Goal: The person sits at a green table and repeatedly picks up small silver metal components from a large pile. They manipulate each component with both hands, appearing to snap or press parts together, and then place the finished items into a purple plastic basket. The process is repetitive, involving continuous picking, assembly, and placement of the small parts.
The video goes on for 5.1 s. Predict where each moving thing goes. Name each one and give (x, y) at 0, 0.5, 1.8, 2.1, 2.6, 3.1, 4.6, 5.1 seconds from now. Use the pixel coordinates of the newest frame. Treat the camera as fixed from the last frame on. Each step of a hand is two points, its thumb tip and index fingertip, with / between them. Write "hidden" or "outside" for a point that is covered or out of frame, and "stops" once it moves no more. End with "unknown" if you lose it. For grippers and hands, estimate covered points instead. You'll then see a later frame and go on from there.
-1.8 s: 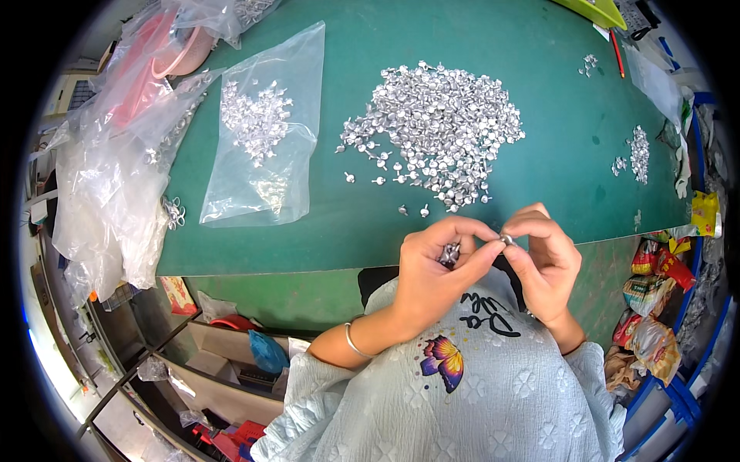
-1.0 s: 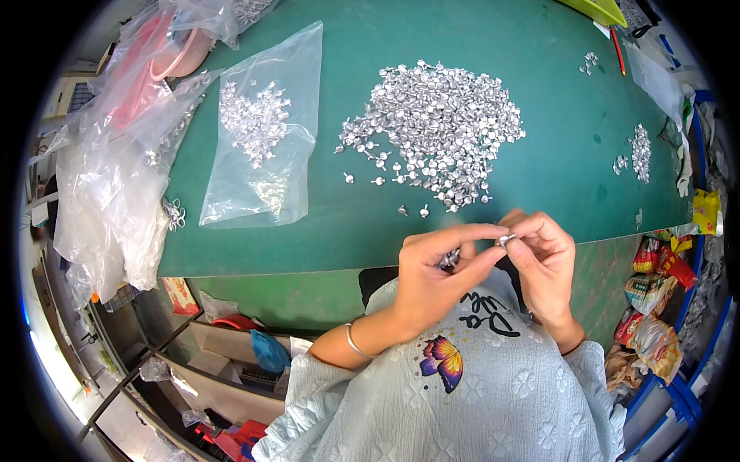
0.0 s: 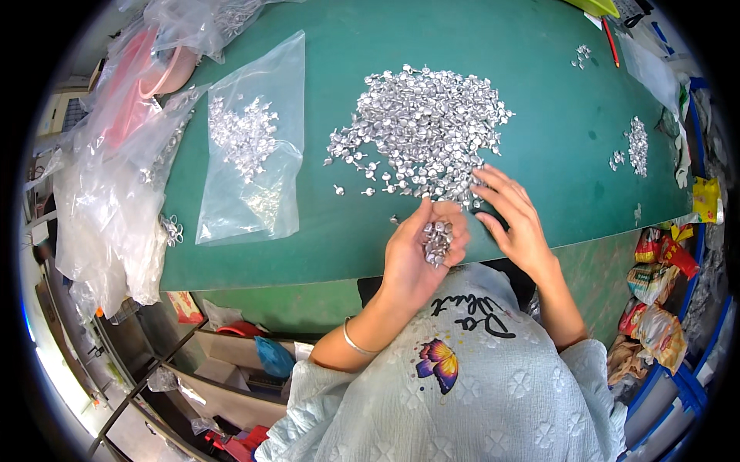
handful of small silver metal parts: (436, 243) (436, 257) (380, 226) (404, 262) (451, 335) (436, 289) (437, 235) (433, 235)
small silver metal part: hidden hidden hidden (468, 283) (500, 320) (488, 275) hidden hidden
small silver metal part: hidden hidden hidden hidden hidden hidden (483, 211) (466, 231)
left hand: (427, 204)/(453, 204) (448, 220)/(460, 202) (410, 211)/(404, 200) (459, 291)/(466, 269) (487, 321)/(492, 311) (480, 280)/(482, 264) (462, 230)/(464, 213) (453, 228)/(460, 231)
right hand: (484, 212)/(481, 185) (495, 146)/(502, 141) (465, 215)/(469, 197) (474, 292)/(473, 286) (508, 324)/(514, 328) (492, 280)/(496, 271) (487, 209)/(485, 202) (479, 207)/(480, 199)

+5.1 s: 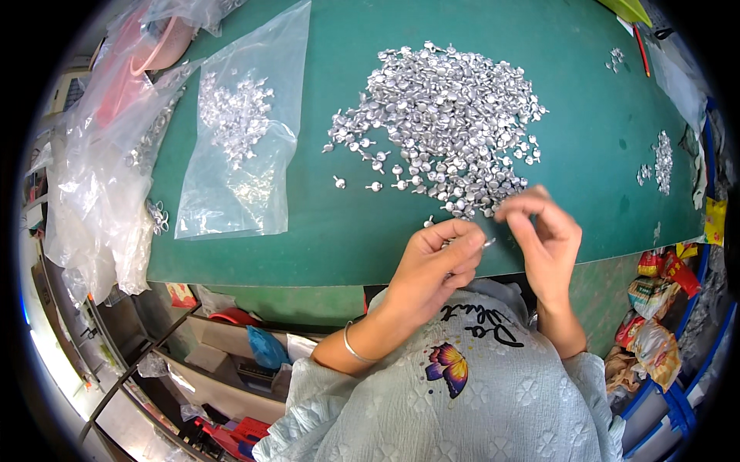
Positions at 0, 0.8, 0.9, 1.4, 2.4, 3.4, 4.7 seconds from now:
handful of small silver metal parts: (447, 244) (451, 247) (452, 250) (458, 255) (467, 254) (458, 260) (452, 252)
small silver metal part: hidden (502, 224) (499, 233) (501, 247) (477, 245) hidden hidden
small silver metal part: hidden hidden hidden hidden hidden (505, 171) (501, 237)
left hand: (473, 239)/(480, 242) (487, 248)/(487, 224) (492, 250)/(493, 226) (494, 254)/(501, 239) (474, 230)/(490, 236) (468, 227)/(472, 243) (494, 249)/(497, 228)
right hand: (503, 215)/(505, 205) (504, 223)/(508, 221) (502, 231)/(509, 229) (504, 254)/(514, 239) (514, 191)/(519, 186) (511, 177)/(514, 170) (505, 245)/(512, 233)

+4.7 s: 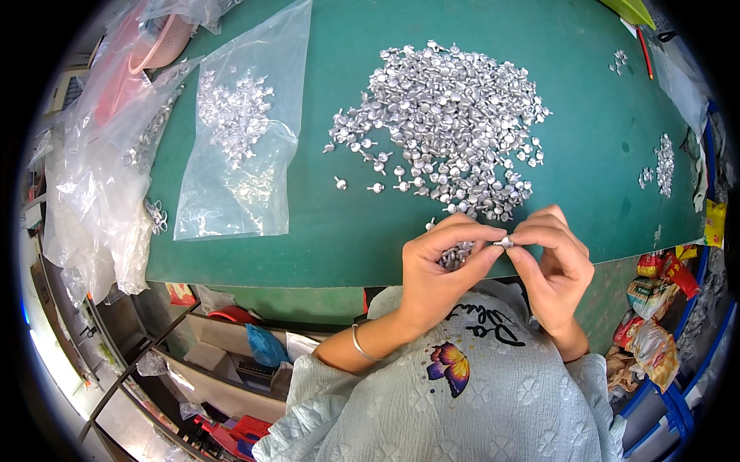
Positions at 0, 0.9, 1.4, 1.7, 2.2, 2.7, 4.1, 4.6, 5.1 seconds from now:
handful of small silver metal parts: (454, 255) (451, 258) (450, 260) (456, 261) (472, 247) (471, 252) (446, 246) (463, 238) (465, 243)
small silver metal part: (505, 241) (582, 183) (637, 178) stops
small silver metal part: hidden hidden hidden (534, 160) (521, 245) (520, 252) (632, 171) stops
small silver metal part: hidden hidden hidden hidden hidden hidden (536, 153) (518, 223) (515, 237)
left hand: (497, 253)/(500, 231) (463, 225)/(479, 220) (456, 228)/(472, 213) (459, 224)/(487, 225) (503, 248)/(507, 235) (506, 255)/(509, 240) (479, 241)/(482, 235) (502, 242)/(502, 213) (499, 239)/(506, 227)
right hand: (508, 249)/(515, 237) (585, 197)/(588, 195) (583, 186)/(589, 182) (537, 170)/(541, 162) (520, 251)/(523, 241) (515, 259)/(525, 244) (558, 158)/(566, 151) (527, 222)/(535, 219) (517, 244)/(527, 235)

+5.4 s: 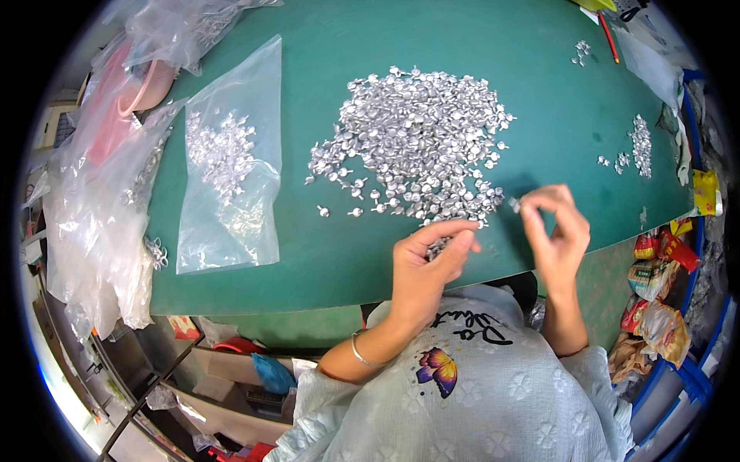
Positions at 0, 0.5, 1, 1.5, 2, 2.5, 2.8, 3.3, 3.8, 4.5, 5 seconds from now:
handful of small silver metal parts: (437, 247) (424, 245) (420, 244) (425, 246) (428, 243) (449, 254) (453, 258) (422, 251) (423, 250) stops
small silver metal part: (515, 204) (567, 154) hidden hidden hidden hidden hidden hidden hidden hidden hidden
small silver metal part: hidden hidden hidden hidden (511, 158) (489, 236) (492, 242) (594, 163) (601, 164) stops
small silver metal part: hidden hidden hidden hidden hidden hidden hidden hidden (495, 154) (602, 159) (598, 158)
left hand: (466, 237)/(474, 224) (447, 228)/(459, 223) (442, 229)/(454, 224) (446, 231)/(458, 229) (453, 229)/(464, 219) (483, 250)/(484, 232) (488, 252)/(490, 233) (448, 233)/(461, 230) (448, 231)/(462, 229) (451, 233)/(459, 224) (449, 233)/(459, 224)
right hand: (528, 206)/(532, 201) (566, 161)/(570, 156) (559, 158)/(564, 147) (562, 162)/(567, 152) (513, 169)/(516, 164) (501, 241)/(502, 229) (504, 246)/(507, 235) (597, 169)/(600, 164) (502, 162)/(504, 155) (604, 165)/(608, 164) (489, 195)/(497, 182)

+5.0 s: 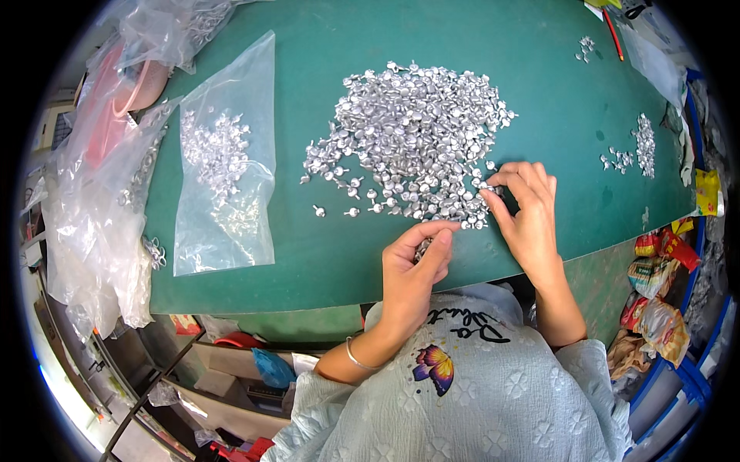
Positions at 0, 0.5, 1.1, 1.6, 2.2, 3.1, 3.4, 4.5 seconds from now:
handful of small silver metal parts: (423, 247) (425, 246) (427, 246) (442, 250) (445, 255) (446, 257) (442, 263) (436, 258)
small silver metal part: hidden hidden (485, 182) (478, 238) (480, 244) (490, 250) (492, 258) (489, 243)
right hand: (488, 194)/(496, 181) (495, 189)/(500, 178) (491, 184)/(494, 180) (485, 237)/(485, 231) (492, 250)/(494, 235) (499, 261)/(504, 248) (500, 265)/(505, 254) (497, 234)/(484, 243)

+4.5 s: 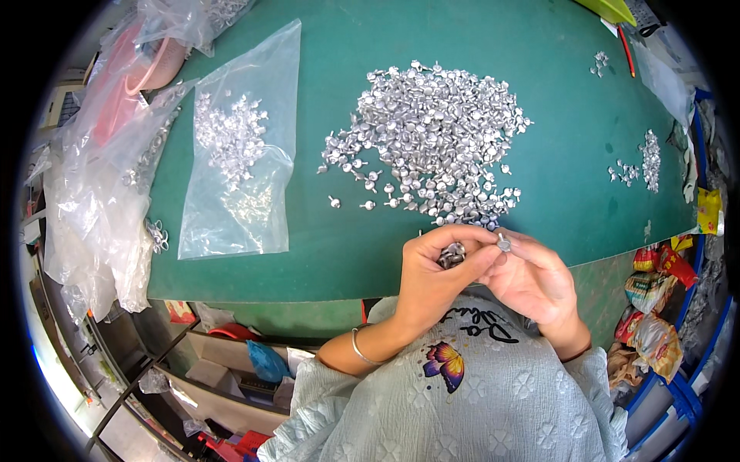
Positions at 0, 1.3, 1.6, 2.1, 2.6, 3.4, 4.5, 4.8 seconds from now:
handful of small silver metal parts: (451, 254) hidden hidden hidden hidden (220, 156) (235, 137) (235, 137)
left hand: (490, 250)/(494, 238) outside outside unknown
right hand: (510, 234)/(498, 242) (470, 170)/(465, 162) (473, 161)/(469, 156) (620, 354)/(618, 377) outside (545, 264)/(532, 247) (466, 165)/(457, 137) (490, 217)/(474, 204)

